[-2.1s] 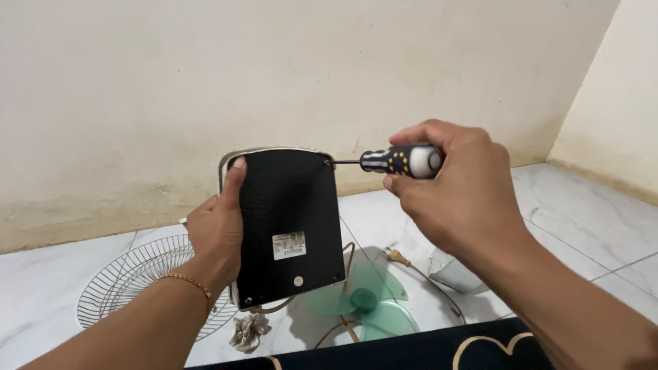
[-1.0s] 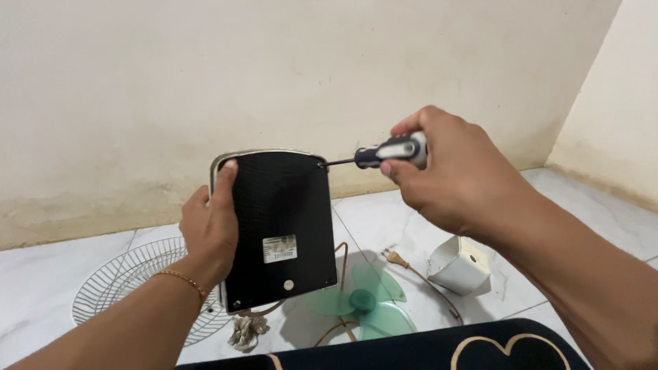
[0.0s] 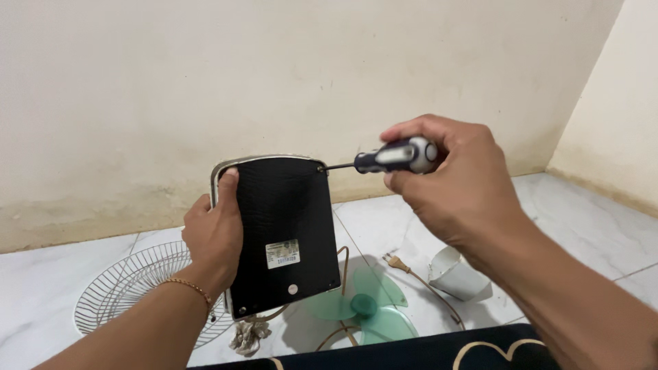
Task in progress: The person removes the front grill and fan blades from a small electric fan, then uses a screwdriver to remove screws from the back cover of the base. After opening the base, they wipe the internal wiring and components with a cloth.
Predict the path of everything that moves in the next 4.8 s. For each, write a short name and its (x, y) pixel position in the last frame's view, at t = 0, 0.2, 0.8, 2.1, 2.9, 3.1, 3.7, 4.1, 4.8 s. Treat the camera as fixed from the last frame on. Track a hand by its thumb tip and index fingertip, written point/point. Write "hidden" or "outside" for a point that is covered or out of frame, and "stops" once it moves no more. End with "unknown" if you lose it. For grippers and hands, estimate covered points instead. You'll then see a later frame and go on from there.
screwdriver with star-patterned handle: (385, 159) (378, 167) (385, 168) (386, 175) (391, 174) (391, 171) (391, 174) (385, 177) (386, 181)
small metal screw: (321, 169) (322, 169) (326, 170) (330, 180) (330, 174) (332, 175) (328, 177) (327, 173) (328, 170)
left hand: (232, 171)/(232, 217) (233, 172)/(232, 218) (241, 172)/(224, 203) (245, 177)/(219, 204) (246, 174)/(219, 204) (246, 177)/(227, 207) (245, 178)/(219, 209) (242, 176)/(240, 214) (241, 172)/(237, 214)
right hand: (390, 179)/(384, 150) (398, 181)/(391, 161) (392, 182)/(411, 166) (401, 144)/(410, 159) (396, 172)/(423, 161) (387, 183)/(407, 169) (397, 174)/(409, 166) (412, 146)/(402, 157) (387, 197)/(402, 181)

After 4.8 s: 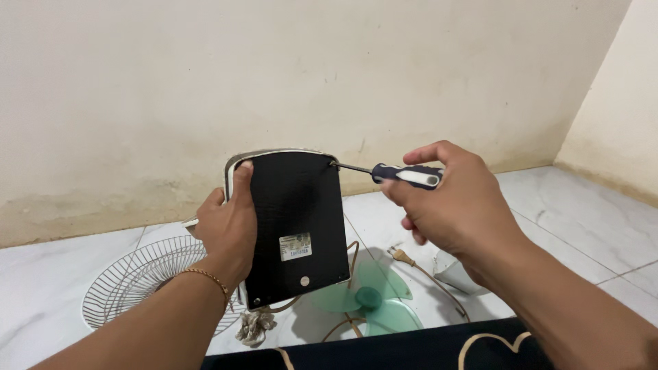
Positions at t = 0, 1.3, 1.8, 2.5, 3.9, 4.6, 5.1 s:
electric fan body with black-bottomed base: (291, 227) (290, 227) (293, 227) (301, 202) (320, 194) (308, 187) (305, 184)
screwdriver with star-patterned handle: (393, 175) (400, 179) (401, 190) (361, 232) (379, 248) (385, 224) (402, 223)
small metal screw: (257, 301) (252, 299) (255, 300) (290, 274) (299, 260) (304, 258) (289, 250)
left hand: (246, 165)/(243, 207) (248, 162)/(247, 206) (252, 161)/(246, 202) (245, 144)/(247, 198) (280, 156)/(276, 159) (293, 191)/(285, 198) (285, 174)/(283, 178)
right hand: (394, 191)/(409, 175) (403, 208)/(409, 178) (410, 204)/(407, 211) (375, 232)/(376, 248) (380, 238)/(364, 247) (385, 209)/(353, 233) (395, 226)/(397, 233)

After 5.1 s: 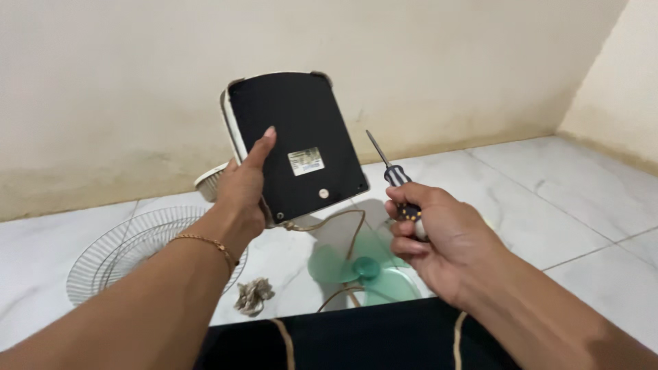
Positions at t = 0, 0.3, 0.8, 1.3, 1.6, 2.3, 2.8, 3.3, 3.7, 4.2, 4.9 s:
screwdriver with star-patterned handle: (398, 182) (382, 196) (359, 225) stops
right hand: (391, 184)/(393, 192) (393, 191)/(400, 208) (375, 213)/(378, 236) (373, 217)/(381, 238) (366, 215)/(373, 234) (370, 214)/(375, 235) (373, 214)/(380, 239) stops

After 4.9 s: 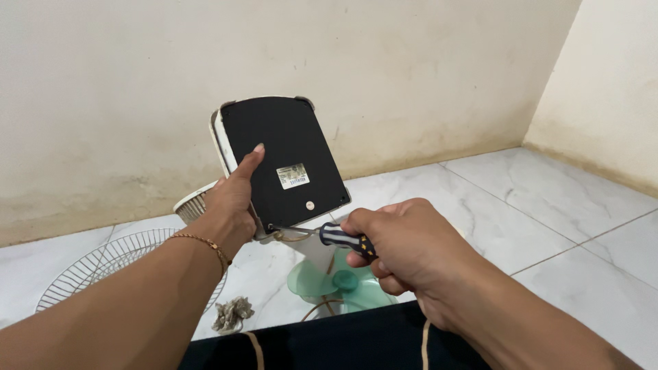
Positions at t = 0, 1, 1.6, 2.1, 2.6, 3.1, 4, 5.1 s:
screwdriver with star-patterned handle: (331, 234) (330, 233) (323, 216) (329, 212) (329, 210) (332, 208) (338, 194) (323, 199)
right hand: (348, 218)/(350, 244) (349, 217)/(347, 244) (324, 228)/(337, 221) (343, 182)/(351, 200) (342, 190)/(362, 203) (350, 209)/(347, 186) (335, 192)/(335, 164) (333, 166)/(362, 166)

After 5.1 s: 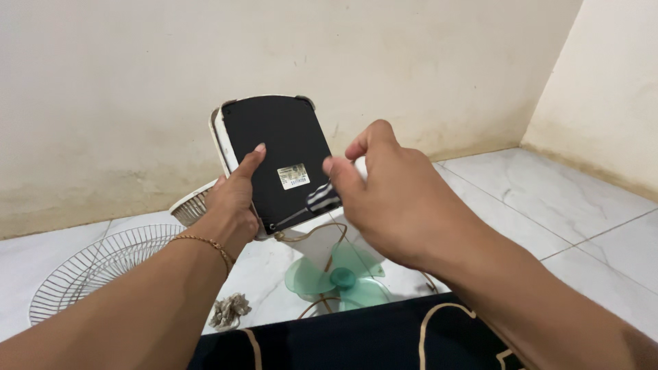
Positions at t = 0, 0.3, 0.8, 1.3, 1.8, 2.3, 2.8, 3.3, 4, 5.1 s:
screwdriver with star-patterned handle: (323, 198) (330, 196) (325, 201) (325, 201) (326, 195) (325, 200) (337, 206) (347, 196) (336, 217) (299, 222)
right hand: (334, 165)/(363, 165) (332, 211)/(328, 168) (343, 186)/(367, 169) (336, 162)/(360, 170) (348, 211)/(324, 175) (340, 184)/(368, 160) (346, 175)/(354, 184) (362, 165)/(365, 180) (334, 181)/(339, 172) (280, 233)/(284, 229)

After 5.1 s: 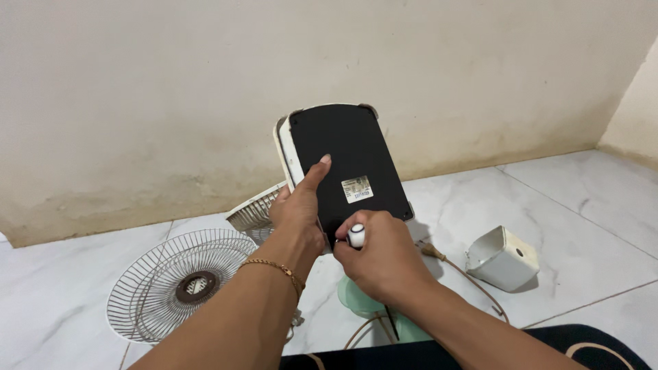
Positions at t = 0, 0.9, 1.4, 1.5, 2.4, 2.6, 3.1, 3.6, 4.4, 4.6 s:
screwdriver with star-patterned handle: (358, 236) (358, 233) (360, 234) (359, 233) (455, 259) (463, 255) (473, 264) (461, 285) (481, 303) (482, 310)
left hand: (328, 160)/(317, 169) (326, 158)/(315, 167) (328, 159)/(312, 169) (329, 159)/(313, 168) (317, 161)/(309, 169) (307, 158)/(307, 168) (305, 155)/(302, 170) (305, 156)/(310, 165) stops
right hand: (338, 247)/(342, 243) (338, 244)/(342, 241) (339, 241)/(345, 238) (343, 243)/(343, 238) (463, 212)/(465, 219) (471, 212)/(473, 215) (469, 223)/(470, 228) (425, 258)/(426, 259) (446, 276)/(452, 280) (445, 281)/(450, 287)

